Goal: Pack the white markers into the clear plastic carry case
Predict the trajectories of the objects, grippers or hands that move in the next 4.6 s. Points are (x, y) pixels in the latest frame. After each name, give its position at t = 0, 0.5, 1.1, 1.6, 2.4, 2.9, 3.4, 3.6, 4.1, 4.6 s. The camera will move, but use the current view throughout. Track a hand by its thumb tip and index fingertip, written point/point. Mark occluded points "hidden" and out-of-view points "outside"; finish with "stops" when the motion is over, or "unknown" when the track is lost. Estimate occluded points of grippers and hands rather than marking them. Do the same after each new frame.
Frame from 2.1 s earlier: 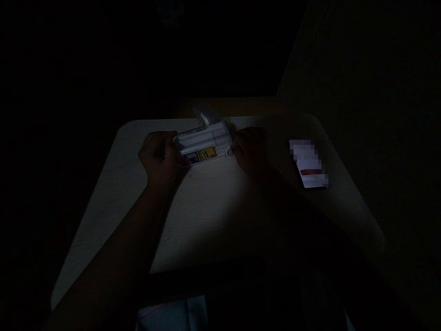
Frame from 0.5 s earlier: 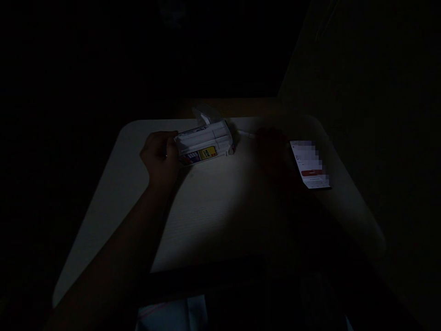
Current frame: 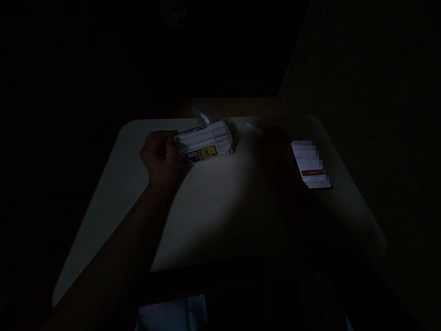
white marker: hidden hidden hidden hidden hidden hidden hidden hidden (216, 144) (227, 145)
right hand: (254, 136)/(260, 125) (243, 139)/(235, 128) (236, 140)/(229, 136) (238, 139)/(231, 136) (233, 143)/(227, 136) (234, 146)/(226, 139) (233, 146)/(226, 137) (233, 147)/(225, 136) (235, 147)/(232, 140) (242, 145)/(234, 140)

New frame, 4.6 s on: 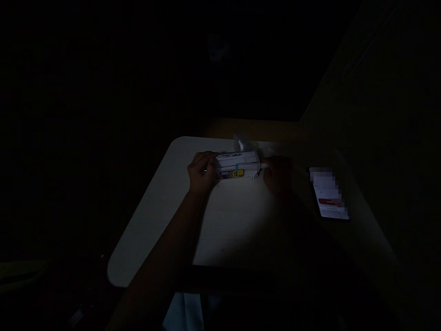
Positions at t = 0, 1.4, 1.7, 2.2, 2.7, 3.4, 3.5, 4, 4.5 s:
white marker: (254, 166) (281, 169) (283, 167) (284, 165) (285, 163) (284, 160) (284, 160) (286, 161) (288, 163)
left hand: (214, 160)/(220, 156) (216, 159)/(221, 156) (215, 159)/(221, 156) (215, 159)/(221, 156) (215, 159)/(221, 156) (211, 158)/(213, 152) stops
right hand: (267, 168)/(260, 163) (275, 172)/(280, 164) (278, 170)/(282, 162) (279, 169)/(284, 161) (281, 168)/(287, 159) (278, 167)/(283, 157) (278, 167)/(283, 157) (273, 170)/(271, 156) (262, 172)/(253, 163)

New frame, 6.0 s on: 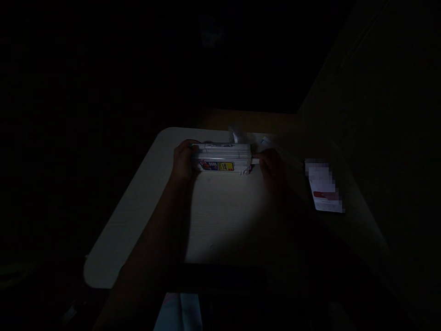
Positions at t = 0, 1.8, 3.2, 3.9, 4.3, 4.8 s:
white marker: (252, 161) (278, 161) (276, 158) stops
right hand: (259, 161)/(250, 159) (287, 164)/(295, 156) (280, 173)/(276, 165) (247, 159)/(245, 158) (253, 155)/(251, 159) (246, 160)/(242, 157)

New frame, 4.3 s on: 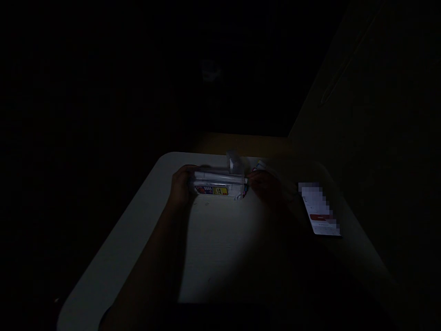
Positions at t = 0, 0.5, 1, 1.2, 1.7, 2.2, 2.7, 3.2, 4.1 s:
white marker: hidden hidden (238, 177) (240, 183) (238, 185) (245, 188) (257, 185) (268, 183) (268, 185)
right hand: (249, 180)/(248, 184) (243, 185)/(239, 181) (260, 173)/(257, 171) (261, 176)/(256, 175) (249, 188)/(244, 189) (260, 195)/(250, 185) unknown

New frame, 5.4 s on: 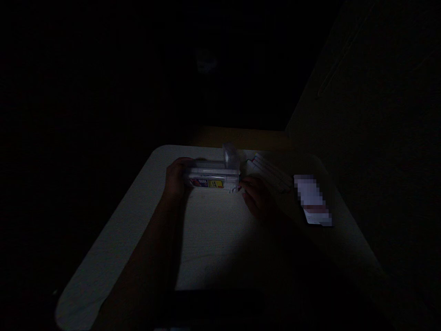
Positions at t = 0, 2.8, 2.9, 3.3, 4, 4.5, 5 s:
white marker: hidden (242, 185) (242, 185) (243, 185) (268, 173) stops
right hand: (244, 194)/(236, 184) (256, 186)/(248, 182) (255, 187)/(249, 183) (257, 188)/(247, 182) (283, 178)/(279, 170) (270, 182)/(269, 178) (268, 183)/(265, 177)

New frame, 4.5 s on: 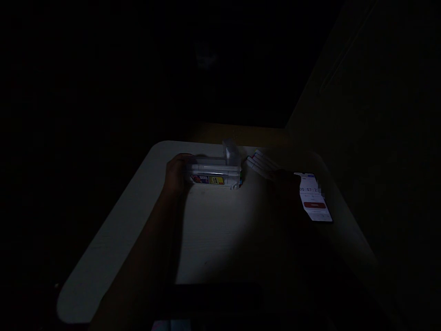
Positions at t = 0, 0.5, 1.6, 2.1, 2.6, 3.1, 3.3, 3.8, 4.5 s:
white marker: hidden hidden hidden hidden (238, 180) (240, 180) (239, 180) (240, 180) (260, 173)
right hand: (270, 179)/(269, 175) (269, 179)/(265, 174) (248, 186)/(239, 180) (246, 185)/(238, 179) (249, 184)/(241, 177) (250, 185)/(246, 176) (245, 186)/(238, 181) (250, 186)/(239, 178) (270, 182)/(268, 170)

